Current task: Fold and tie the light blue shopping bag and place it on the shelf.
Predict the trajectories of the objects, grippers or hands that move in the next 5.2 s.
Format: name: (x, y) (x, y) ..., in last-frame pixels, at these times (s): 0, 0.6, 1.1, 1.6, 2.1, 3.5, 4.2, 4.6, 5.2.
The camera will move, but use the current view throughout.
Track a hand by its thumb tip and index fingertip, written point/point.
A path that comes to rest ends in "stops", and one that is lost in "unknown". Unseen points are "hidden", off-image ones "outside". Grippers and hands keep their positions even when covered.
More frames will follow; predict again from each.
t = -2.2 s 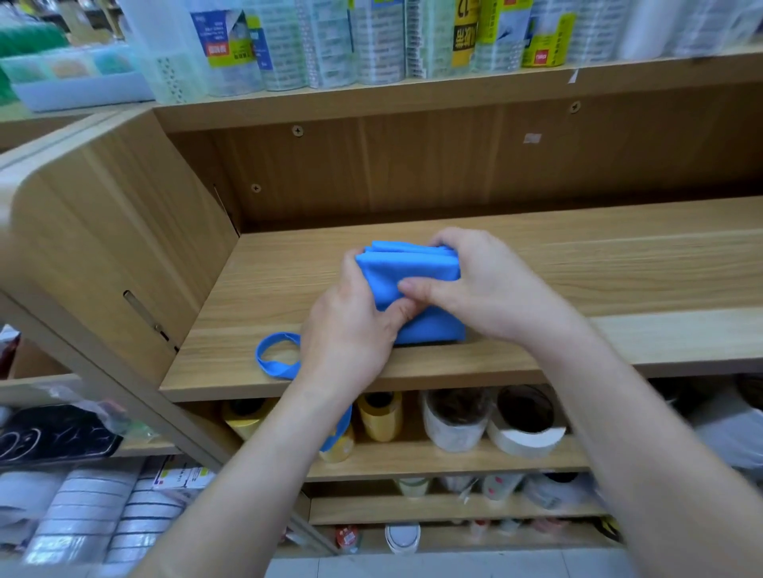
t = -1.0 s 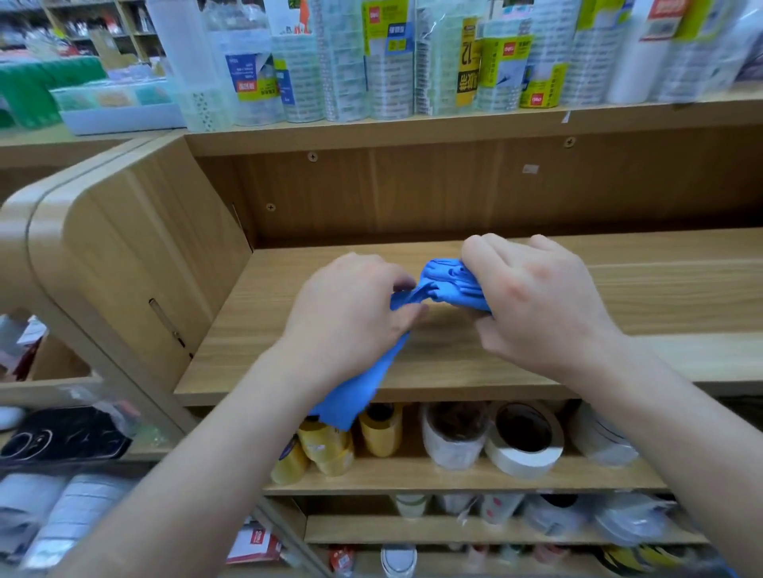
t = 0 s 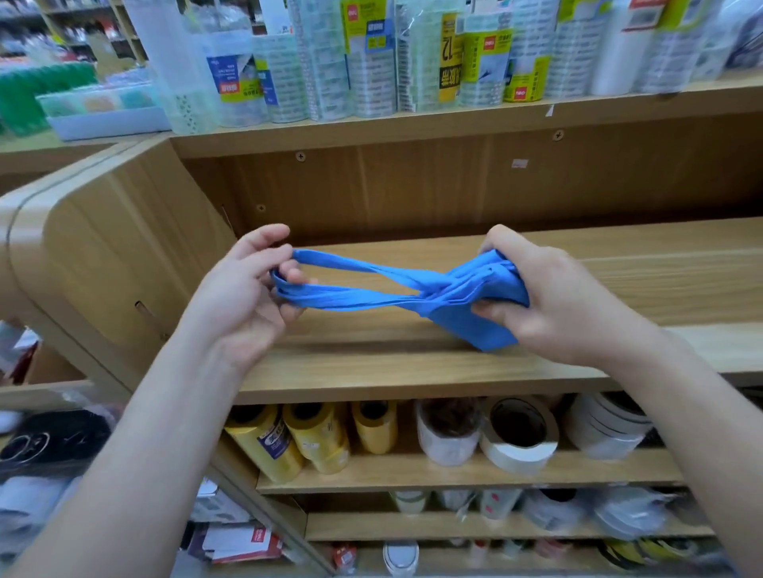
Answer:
light blue shopping bag: (475, 300) (501, 297) (438, 293) (477, 337) (517, 344) (509, 345) (437, 280) (446, 297) (472, 284)
left hand: (295, 253)/(300, 233) (370, 333)/(373, 321) (351, 257)/(379, 195) (309, 273)/(335, 241) (356, 224)/(347, 255) (409, 227)/(383, 265) (375, 202)/(430, 208) (396, 274)/(397, 296) (464, 317)/(439, 268)
right hand: (472, 305)/(485, 278) (481, 294)/(481, 277) (457, 293)/(356, 257) (411, 308)/(428, 324) (455, 314)/(449, 326) (466, 302)/(440, 300) (452, 290)/(420, 258) (457, 295)/(446, 270) (471, 248)/(462, 234)

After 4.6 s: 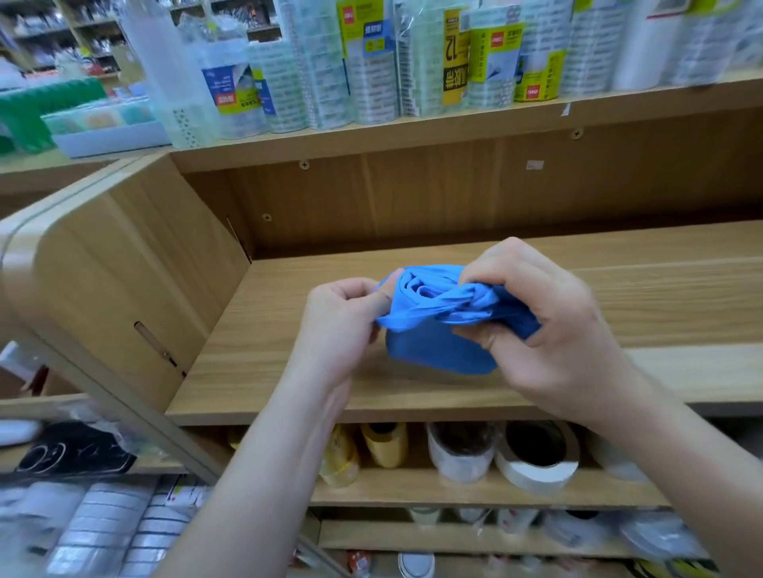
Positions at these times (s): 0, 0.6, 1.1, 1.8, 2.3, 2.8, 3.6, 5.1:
light blue shopping bag: (451, 317) (477, 306) (472, 293) (465, 268) (438, 312) (445, 286) (528, 326) outside
left hand: (398, 290)/(400, 313) (463, 352)/(440, 289) (453, 297)/(425, 293) (440, 317)/(444, 311) (462, 337)/(429, 279) (447, 282)/(428, 272) (529, 345)/(498, 287) outside
right hand: (461, 316)/(448, 291) (476, 265)/(468, 248) (475, 280)/(484, 249) (513, 230)/(503, 229) (477, 252)/(465, 261) (440, 337)/(458, 249) (560, 388)/(586, 312) outside

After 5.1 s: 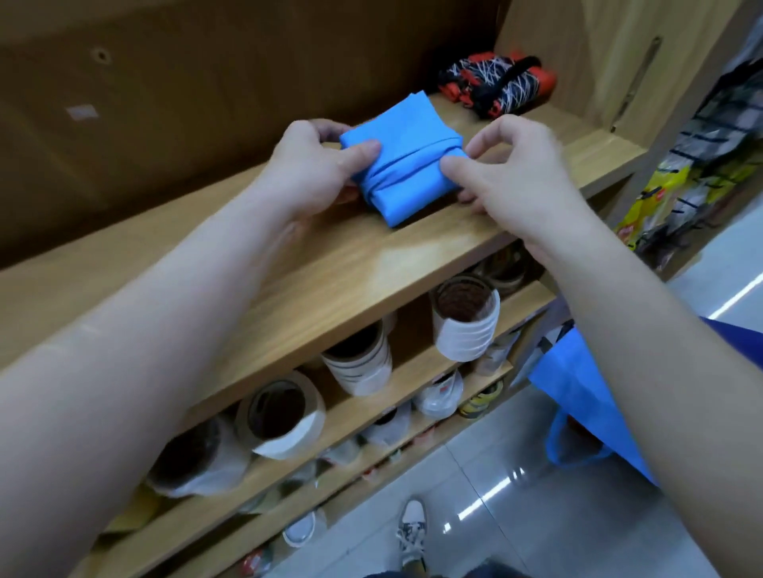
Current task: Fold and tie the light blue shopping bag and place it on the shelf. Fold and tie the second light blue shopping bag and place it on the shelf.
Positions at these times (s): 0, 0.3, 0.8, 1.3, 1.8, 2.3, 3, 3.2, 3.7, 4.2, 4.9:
light blue shopping bag: (403, 157) (378, 111) (346, 99) (370, 88) hidden hidden hidden hidden hidden hidden hidden
light blue shopping bag: (590, 393) (590, 393) (590, 393) (590, 393) (590, 393) (590, 393) (630, 377) (641, 379) (751, 334) outside (678, 501)
left hand: (381, 144)/(363, 139) (364, 121)/(338, 86) (353, 145)/(316, 96) (371, 128)/(365, 93) (598, 350)/(610, 358) (628, 421)/(631, 427) (671, 465)/(674, 434) (677, 409)/(688, 406) (730, 287)/(734, 270) outside (694, 525)/(700, 495)
right hand: (441, 157)/(462, 155) (418, 128)/(434, 120) (438, 122)/(426, 95) (600, 177)/(588, 147) (738, 403)/(719, 387) outside (685, 445)/(692, 450) (726, 436)/(745, 430) outside outside (730, 366)/(653, 315)

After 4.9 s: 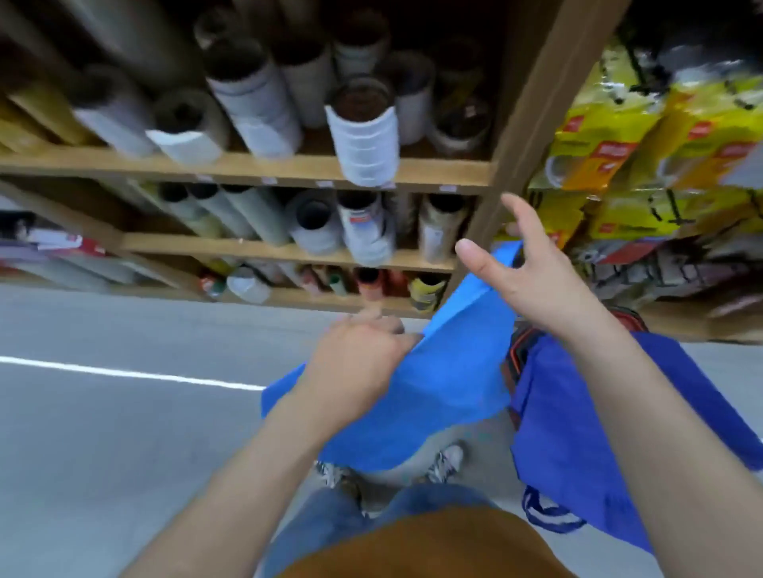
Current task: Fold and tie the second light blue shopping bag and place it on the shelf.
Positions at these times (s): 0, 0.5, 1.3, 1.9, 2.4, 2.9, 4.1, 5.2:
light blue shopping bag: (417, 381) (182, 377) (4, 212) outside (44, 28) outside outside outside
left hand: (372, 366)/(400, 357) (35, 518)/(83, 437) outside outside outside outside outside outside
right hand: (460, 236)/(494, 201) (136, 310)/(93, 261) outside outside outside outside outside outside

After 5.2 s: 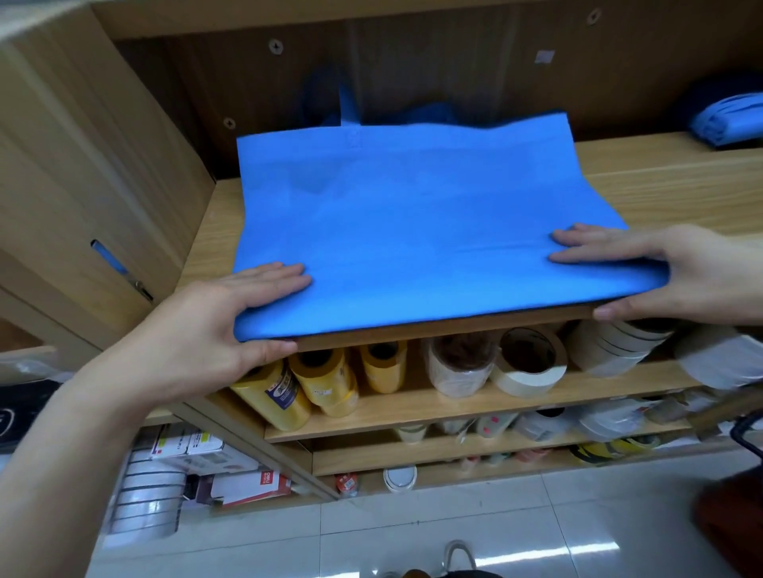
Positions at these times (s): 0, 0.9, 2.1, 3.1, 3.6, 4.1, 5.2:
light blue shopping bag: (423, 226) (420, 229) (437, 222) (453, 250) (405, 279) (390, 246) (443, 258)
left hand: (304, 353)/(316, 269) (255, 254)/(215, 245) (266, 278)/(261, 265) (345, 292)/(337, 259) unknown
right hand: (590, 317)/(547, 253) (585, 199)/(606, 173) (630, 243)/(587, 216) (461, 224)/(475, 172) (408, 269)/(390, 224) (453, 240)/(428, 204) (447, 203)/(481, 164)

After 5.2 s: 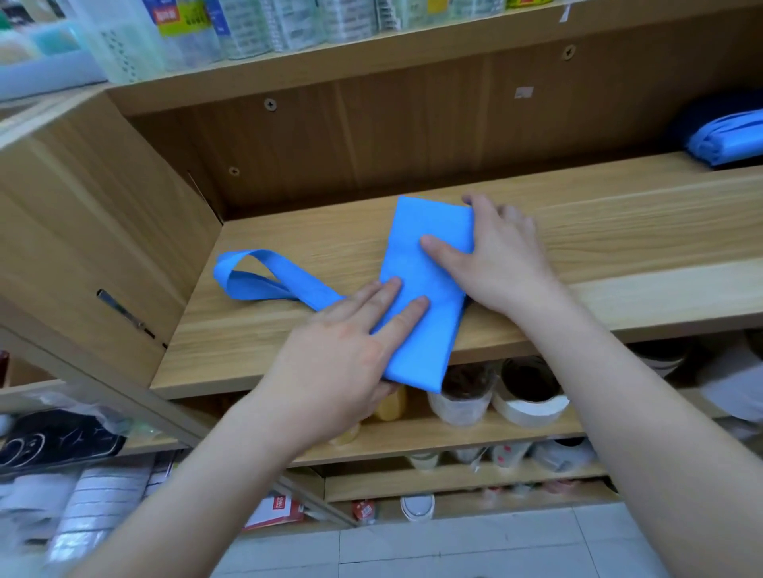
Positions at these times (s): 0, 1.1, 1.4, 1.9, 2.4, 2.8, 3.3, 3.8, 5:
light blue shopping bag: (423, 292) (426, 263) (413, 262) (417, 271) (448, 272) (478, 281) (510, 285) (462, 343) (531, 351)
left hand: (401, 374)/(410, 303) (409, 267)/(388, 226) (409, 279)/(402, 244) (388, 292)/(384, 279) (303, 320)/(314, 290) (284, 288)/(292, 272) (289, 411)/(289, 410) (346, 248)/(336, 152) (301, 174)/(357, 147)
right hand: (425, 239)/(462, 199) (455, 198)/(439, 208) (458, 213)/(433, 208) (386, 299)/(434, 241) (425, 309)/(466, 256) (451, 301)/(487, 255) (479, 293)/(498, 259) (428, 346)/(356, 246) (495, 279)/(431, 257)

